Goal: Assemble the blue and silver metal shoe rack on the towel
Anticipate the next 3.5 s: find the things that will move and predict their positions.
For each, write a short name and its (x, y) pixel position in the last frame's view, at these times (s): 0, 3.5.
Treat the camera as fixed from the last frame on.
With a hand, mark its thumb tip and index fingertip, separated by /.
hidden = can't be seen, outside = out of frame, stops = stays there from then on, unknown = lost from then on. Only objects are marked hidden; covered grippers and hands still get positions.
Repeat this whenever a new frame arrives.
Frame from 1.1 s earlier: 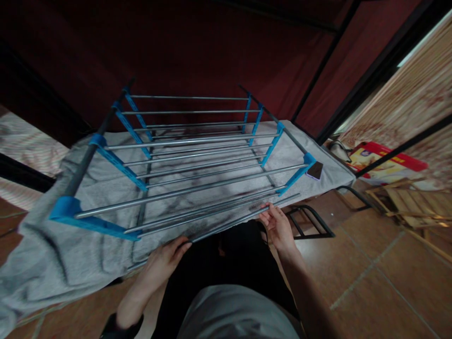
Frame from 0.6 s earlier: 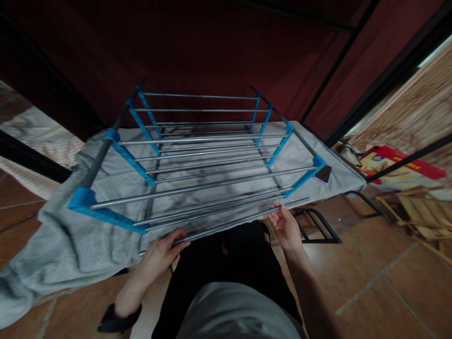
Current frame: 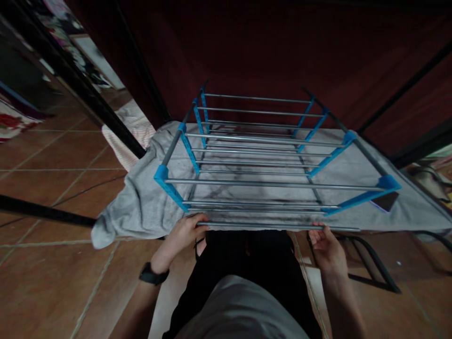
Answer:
left hand: (206, 226)/(208, 223) (221, 209)/(218, 209)
right hand: (324, 226)/(322, 225) (308, 240)/(312, 241)

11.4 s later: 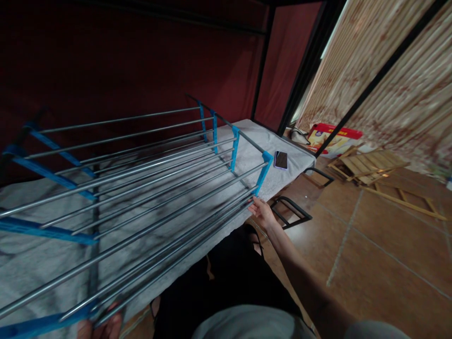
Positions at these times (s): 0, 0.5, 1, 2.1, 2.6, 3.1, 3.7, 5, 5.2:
silver metal rod: (201, 242) (197, 246) (194, 250) (187, 257) (182, 257) (183, 255) (187, 252) (199, 240) (199, 241)
right hand: (253, 197)/(255, 200) (252, 198)/(255, 201) (250, 200)/(255, 201) (249, 206)/(255, 202) (252, 208)/(257, 208) (258, 212)/(258, 212) (236, 219)/(238, 218) (224, 211)/(230, 217) (225, 211)/(230, 216)

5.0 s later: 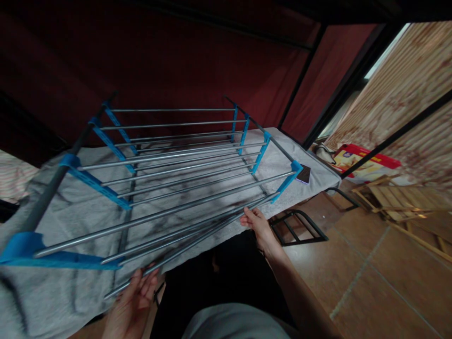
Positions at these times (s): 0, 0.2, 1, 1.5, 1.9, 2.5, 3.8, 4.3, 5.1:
silver metal rod: (216, 229) (216, 230) (206, 230) (208, 229) (207, 228) (208, 226) (211, 226) (213, 227) (209, 235)
left hand: (144, 274)/(143, 270) (143, 273)/(143, 270) (139, 262)/(134, 264) (143, 255)/(138, 260) (142, 251)/(138, 258) unknown
right hand: (244, 208)/(248, 216) (245, 208)/(248, 214) (246, 210)/(247, 215) (248, 209)/(249, 213) (247, 209)/(248, 213) (247, 208)/(248, 212) (248, 208)/(249, 213) (250, 211)/(249, 213) (259, 212)/(260, 213)

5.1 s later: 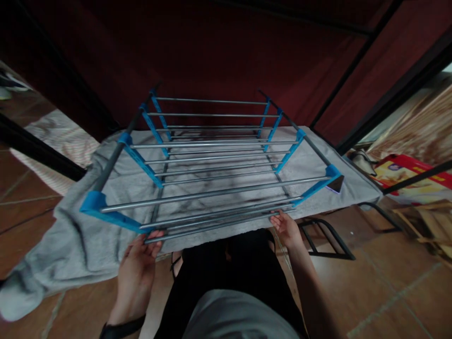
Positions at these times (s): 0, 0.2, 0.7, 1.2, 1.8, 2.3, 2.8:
silver metal rod: (226, 224) (227, 227) (236, 229) (239, 231) (243, 227) (243, 225) (238, 226)
right hand: (279, 212)/(279, 213) (283, 214)/(283, 214) (287, 223)/(287, 219) (286, 224)/(287, 222) (292, 217)/(291, 215) (289, 213)/(288, 212) (287, 211)/(287, 211)

